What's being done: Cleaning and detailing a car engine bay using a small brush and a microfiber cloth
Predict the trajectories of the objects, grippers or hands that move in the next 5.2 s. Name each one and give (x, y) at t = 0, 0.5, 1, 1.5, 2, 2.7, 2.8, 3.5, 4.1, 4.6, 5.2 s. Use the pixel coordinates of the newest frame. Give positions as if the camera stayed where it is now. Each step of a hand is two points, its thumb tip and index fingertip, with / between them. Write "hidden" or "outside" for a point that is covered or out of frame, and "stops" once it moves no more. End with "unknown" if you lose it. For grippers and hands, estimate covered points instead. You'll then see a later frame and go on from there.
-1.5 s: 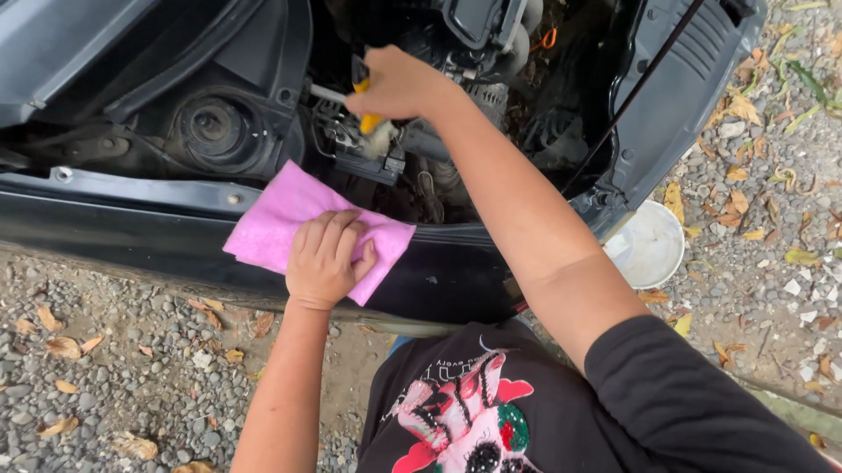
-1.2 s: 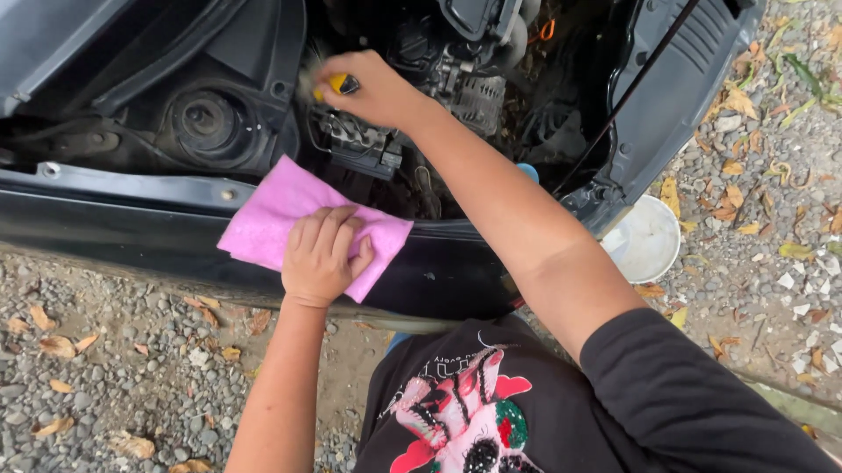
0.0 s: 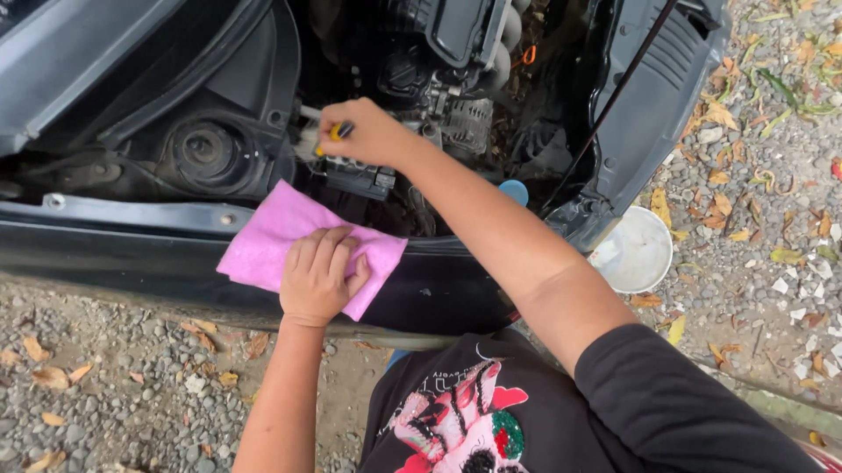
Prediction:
small yellow and black brush: (330, 135) (323, 116) (352, 149) (377, 156) (419, 180) (413, 194) (408, 206) (392, 122) (362, 99) (403, 136) (493, 195)
left hand: (362, 254)/(354, 243) (362, 256)/(354, 245) (362, 255)/(352, 243) (360, 255)/(353, 242) (360, 253)/(352, 241) (359, 253)/(351, 242) (360, 254)/(351, 242) (359, 251)/(351, 246) (362, 250)/(353, 243) (359, 254)/(352, 243) (379, 252)/(370, 244)
right hand: (309, 144)/(316, 136) (302, 119)/(300, 111) (331, 147)/(333, 152) (368, 154)/(359, 144) (411, 183)/(405, 179) (397, 192)/(394, 184) (397, 209)/(391, 202) (393, 117)/(387, 121) (361, 104)/(355, 100) (405, 136)/(402, 129) (492, 177)/(487, 192)

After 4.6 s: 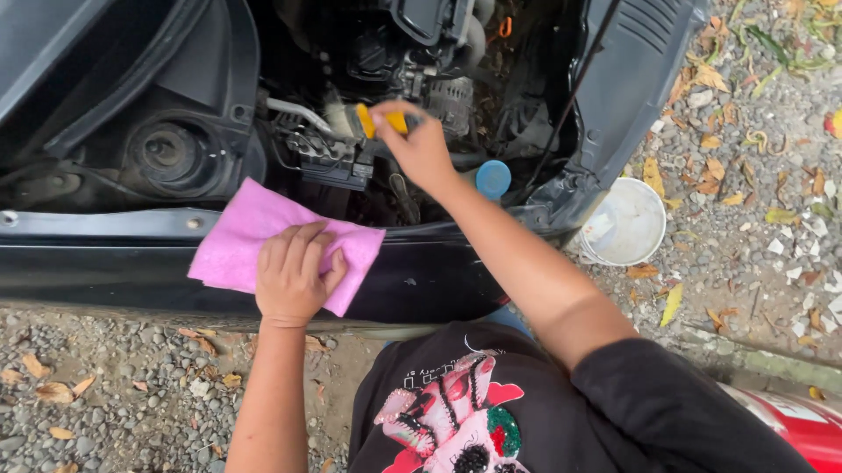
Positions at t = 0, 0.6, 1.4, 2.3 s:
small yellow and black brush: (374, 121) (474, 175) (454, 174) (444, 195)
left hand: (337, 248)/(329, 236) (358, 243)/(349, 236) (362, 244)/(349, 237) (365, 243)/(353, 234)
right hand: (376, 121)/(372, 113) (471, 156)/(468, 172) (440, 186)/(462, 185) (441, 210)/(437, 205)

